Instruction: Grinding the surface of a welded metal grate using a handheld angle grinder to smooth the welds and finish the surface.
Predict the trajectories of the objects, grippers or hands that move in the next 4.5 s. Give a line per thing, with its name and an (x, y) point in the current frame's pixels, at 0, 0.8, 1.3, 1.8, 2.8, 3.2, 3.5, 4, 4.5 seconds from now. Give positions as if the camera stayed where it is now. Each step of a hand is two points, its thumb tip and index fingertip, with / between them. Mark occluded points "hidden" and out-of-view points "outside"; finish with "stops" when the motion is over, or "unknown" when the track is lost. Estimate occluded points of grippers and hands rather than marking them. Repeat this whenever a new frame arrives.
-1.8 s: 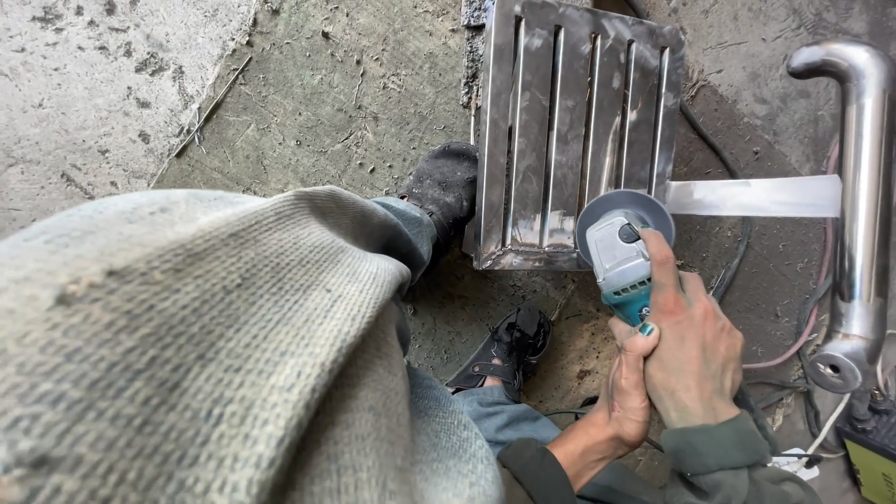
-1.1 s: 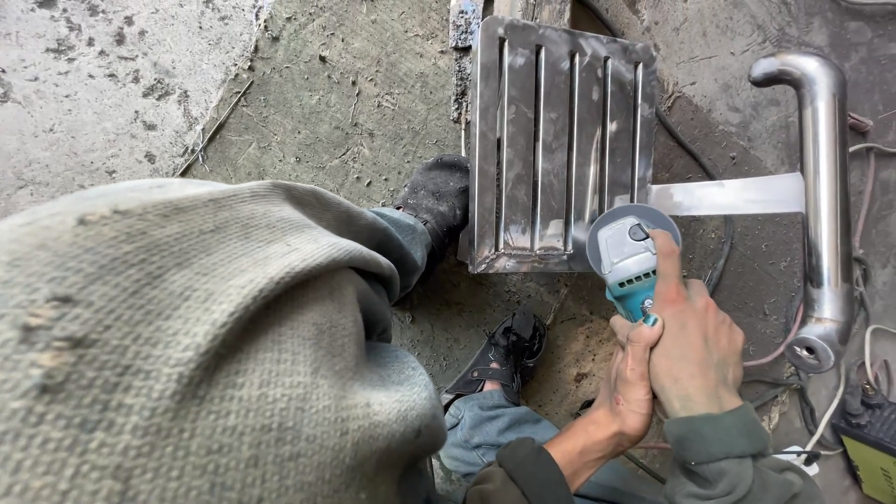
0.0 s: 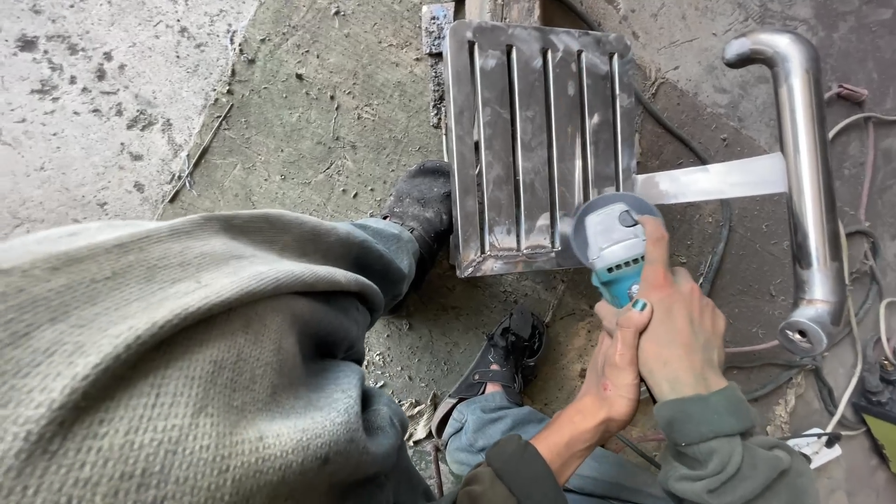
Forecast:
teal and silver angle grinder: (617, 262) (641, 271) (627, 265) (621, 260) (619, 258) (622, 260) (626, 263) (635, 266) (620, 265)
left hand: (642, 305)/(667, 302) (666, 315)/(699, 309) (649, 306)/(685, 307) (642, 296)/(686, 298) (642, 296)/(685, 300) (644, 294)/(689, 299) (661, 292)/(684, 306) (655, 296)/(660, 303) (636, 283)/(646, 294)
right hand: (592, 301)/(646, 217) (611, 309)/(664, 226) (608, 311)/(651, 226) (601, 306)/(643, 217) (604, 309)/(640, 219) (608, 309)/(643, 224) (616, 307)/(648, 220) (651, 308)/(676, 230) (630, 295)/(653, 222)

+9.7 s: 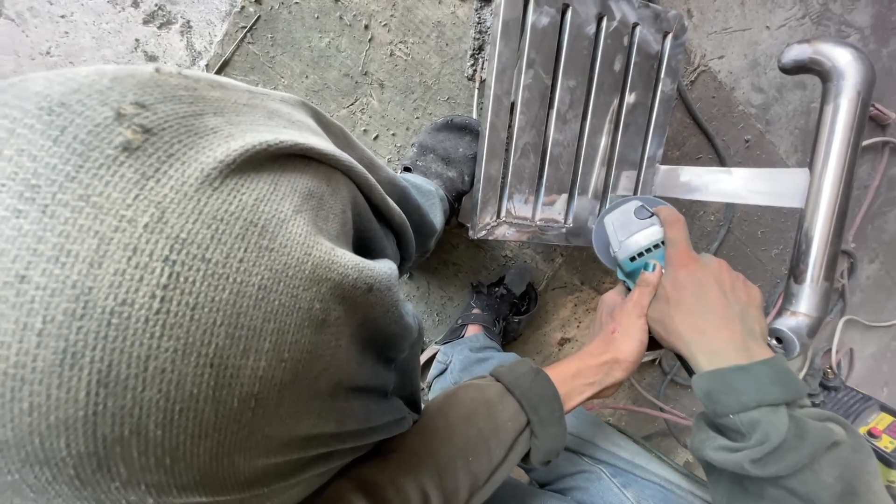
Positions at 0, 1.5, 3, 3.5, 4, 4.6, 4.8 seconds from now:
teal and silver angle grinder: (640, 249) (640, 238) (612, 265) (618, 248) (566, 237) (562, 239) (571, 241)
right hand: (645, 279)/(660, 212) (647, 268)/(668, 207) (582, 297)/(638, 261) (596, 275)/(637, 252) (604, 273)/(640, 256) (596, 282)/(637, 257) (602, 274)/(638, 258)

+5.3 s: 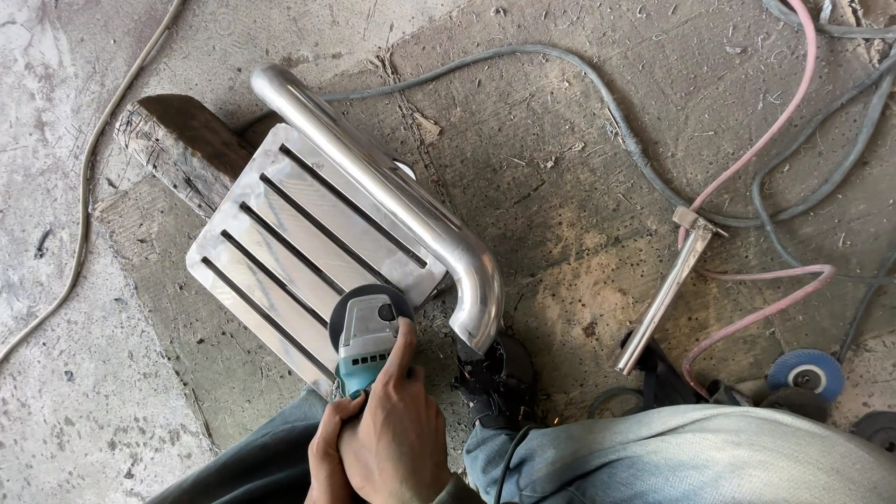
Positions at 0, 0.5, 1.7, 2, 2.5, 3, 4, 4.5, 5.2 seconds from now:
teal and silver angle grinder: (367, 356) (367, 358) (327, 410) (354, 400) (361, 388) (352, 391) stops
left hand: (360, 398)/(365, 408) (359, 401)/(361, 414) (337, 439)/(382, 408) (362, 435)/(411, 399) (366, 421)/(423, 387) (354, 434)/(411, 389) (366, 412)/(405, 374) (354, 418)/(400, 376) (360, 416)/(408, 371)
right hand: (353, 404)/(408, 321) (340, 403)/(407, 322) (344, 444)/(308, 370) (372, 438)/(336, 357) (377, 429)/(334, 342) (374, 427)/(329, 345) (356, 432)/(312, 353) (355, 439)/(305, 360) (353, 442)/(305, 366)

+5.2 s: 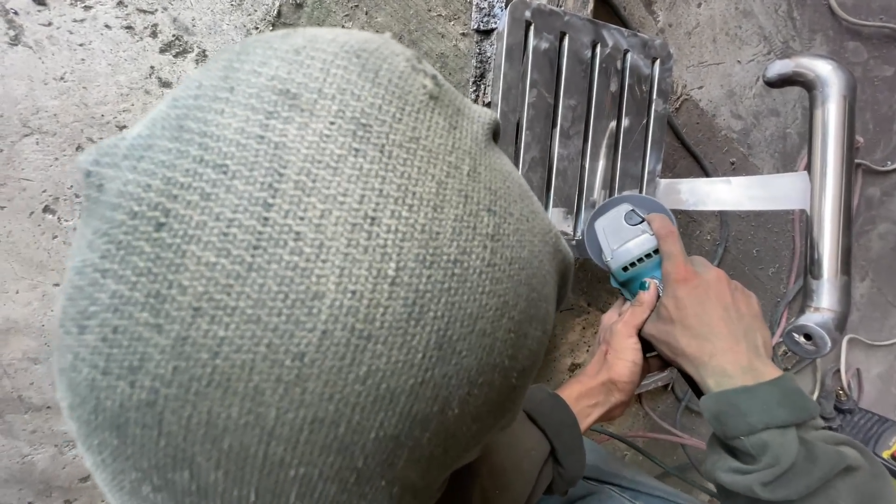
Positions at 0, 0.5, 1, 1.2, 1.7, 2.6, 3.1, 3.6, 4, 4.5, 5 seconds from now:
left hand: (651, 283)/(668, 287) (650, 282)/(667, 288) (648, 284)/(663, 282) (648, 283)/(664, 286) (648, 288)/(658, 282) (646, 286)/(650, 284) (647, 280)/(656, 283) (650, 283)/(659, 281) (650, 284)/(660, 281) (651, 285)/(653, 290) (653, 285)/(640, 309)
right hand: (641, 292)/(649, 216) (640, 292)/(648, 217) (638, 291)/(648, 217) (641, 293)/(648, 219) (635, 290)/(652, 218) (640, 289)/(646, 217) (638, 287)/(645, 216) (633, 289)/(646, 219) (636, 289)/(647, 218) (640, 291)/(657, 219) (636, 290)/(668, 219)

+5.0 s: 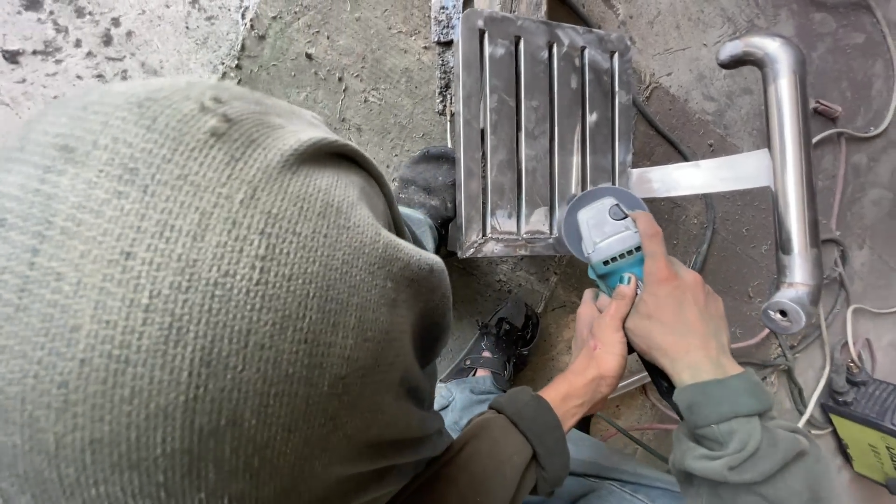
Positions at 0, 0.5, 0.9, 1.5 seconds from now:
right hand: (613, 288)/(638, 214) (612, 285)/(636, 209) (611, 281)/(643, 206) (634, 283)/(660, 214)

